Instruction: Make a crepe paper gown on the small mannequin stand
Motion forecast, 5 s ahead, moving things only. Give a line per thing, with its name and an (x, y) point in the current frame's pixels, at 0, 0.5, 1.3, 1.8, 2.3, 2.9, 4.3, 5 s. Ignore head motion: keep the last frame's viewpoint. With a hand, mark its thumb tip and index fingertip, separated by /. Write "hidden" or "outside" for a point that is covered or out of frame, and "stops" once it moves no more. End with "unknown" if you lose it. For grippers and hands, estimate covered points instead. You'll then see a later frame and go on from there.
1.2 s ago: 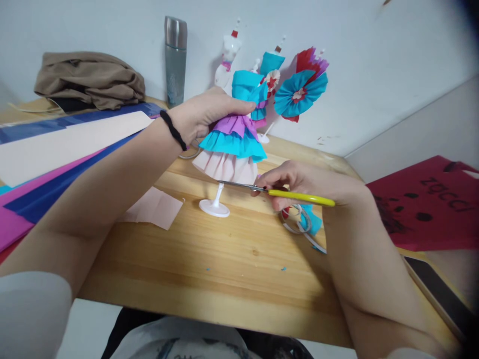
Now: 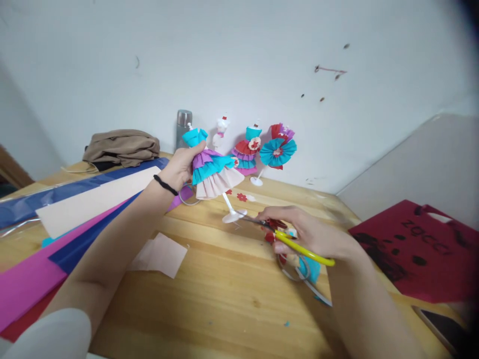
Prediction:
small mannequin in tiered crepe paper gown: (210, 168) (209, 162) (204, 164) (209, 170) (212, 171) (221, 181) (197, 163) (202, 161)
scissors with yellow and red handles: (276, 233) (259, 199) (256, 205) (237, 229) (232, 237) (240, 230) (226, 239) (265, 202)
left hand: (209, 140)/(204, 144) (201, 138)/(200, 141) (208, 140)/(208, 146) (210, 145)/(215, 148) (214, 147)/(218, 151) (225, 156)/(226, 159) (196, 141)/(191, 144) (201, 138)/(195, 145)
right hand: (264, 248)/(256, 229) (249, 203)/(251, 184) (246, 210)/(245, 214) (236, 231)/(238, 227) (241, 233)/(237, 236) (253, 208)/(246, 212) (235, 252)/(225, 228) (261, 221)/(255, 190)

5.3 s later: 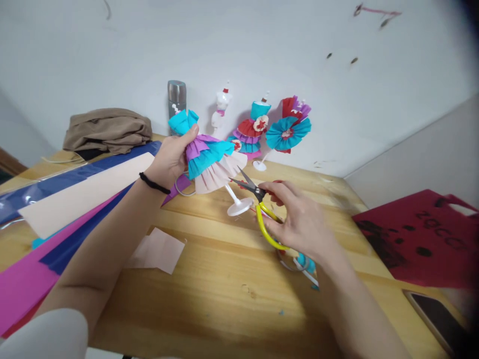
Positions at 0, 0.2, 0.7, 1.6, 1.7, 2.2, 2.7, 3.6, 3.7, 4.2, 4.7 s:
small mannequin in tiered crepe paper gown: (204, 154) (207, 155) (211, 158) (212, 160) (211, 160) (211, 160) (212, 163) (214, 165) (215, 165) stops
scissors with yellow and red handles: (261, 198) (259, 200) (255, 201) (252, 202) (252, 202) (252, 202) (254, 204) (256, 202) (255, 202) (251, 202) (252, 201)
left hand: (203, 124)/(197, 133) (205, 126)/(201, 133) (211, 129)/(205, 134) (209, 134)/(208, 136) (210, 134)/(208, 135) (214, 133)/(209, 135) (213, 136)/(212, 136) (220, 138)/(213, 137) (221, 138)/(214, 138) (225, 143)/(220, 143) (221, 141)/(221, 143)
right hand: (263, 212)/(256, 189) (261, 212)/(253, 190) (260, 213)/(253, 187) (255, 213)/(250, 185) (255, 212)/(251, 184) (256, 211)/(248, 191) (259, 217)/(249, 195) (261, 214)/(252, 190) (259, 215)/(251, 191) (254, 212)/(247, 190) (257, 207)/(246, 192)

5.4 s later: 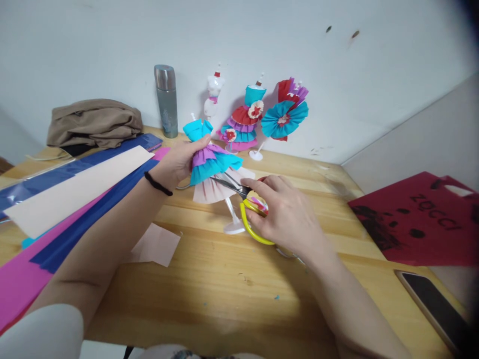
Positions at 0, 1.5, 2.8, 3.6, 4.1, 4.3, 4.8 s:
small mannequin in tiered crepe paper gown: (210, 163) (202, 152) (200, 158) (204, 166) (206, 167) stops
scissors with yellow and red handles: (246, 195) (277, 204) (265, 208) (249, 210) (247, 208) (250, 202) (250, 197)
left hand: (210, 137)/(215, 141) (196, 124)/(200, 127) (200, 132)/(201, 133) (206, 143)/(213, 141) unknown
right hand: (251, 205)/(243, 184) (269, 221)/(264, 213) (279, 206)/(246, 222) (255, 218)/(238, 196) (255, 213)/(239, 192) (256, 210)/(243, 190) (253, 204)/(244, 195)

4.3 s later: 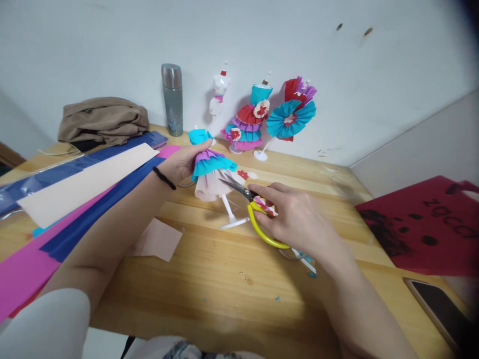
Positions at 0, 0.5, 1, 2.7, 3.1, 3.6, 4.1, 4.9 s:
small mannequin in tiered crepe paper gown: (210, 166) (213, 165) hidden (215, 169) (215, 170) (205, 161) (200, 153) (204, 156)
scissors with yellow and red handles: (253, 200) (253, 196) (252, 194) (249, 194) (248, 194) (259, 198) (215, 247) (216, 248)
right hand: (259, 209)/(246, 189) (256, 203)/(247, 193) (254, 201)/(244, 189) (252, 202)/(240, 188) (252, 200)/(240, 188) (268, 205)/(252, 197) (232, 241)/(221, 248) (250, 192)/(242, 186)

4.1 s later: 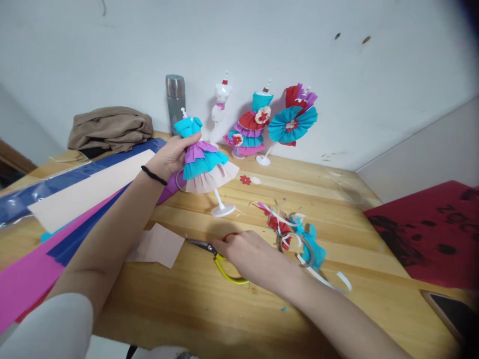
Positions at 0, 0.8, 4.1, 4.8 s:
small mannequin in tiered crepe paper gown: (202, 160) (207, 162) hidden (213, 174)
scissors with yellow and red handles: (217, 253) (219, 255) (268, 217) (259, 230)
pale pink crepe paper offcut: hidden (239, 179) (160, 263) (160, 263)
right hand: (235, 247)/(223, 255) (253, 198)/(244, 192) (288, 218)/(247, 226) (268, 248)/(242, 236)

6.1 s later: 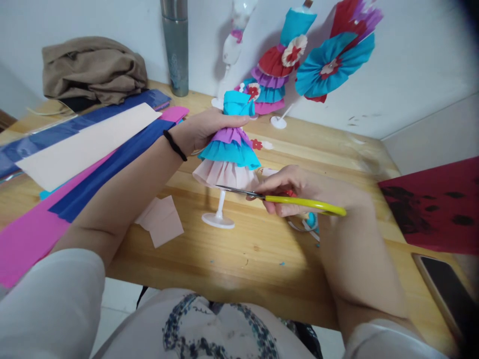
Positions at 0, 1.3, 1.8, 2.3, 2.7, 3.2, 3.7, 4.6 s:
scissors with yellow and red handles: (269, 198) (271, 199) (272, 199) (273, 200) (276, 208) (269, 200) (262, 200) (265, 199)
left hand: (246, 122)/(247, 124) (248, 123)/(248, 126) (248, 124)/(247, 128) (247, 124)/(246, 127) (246, 115)/(245, 116) (253, 117)/(242, 123) stops

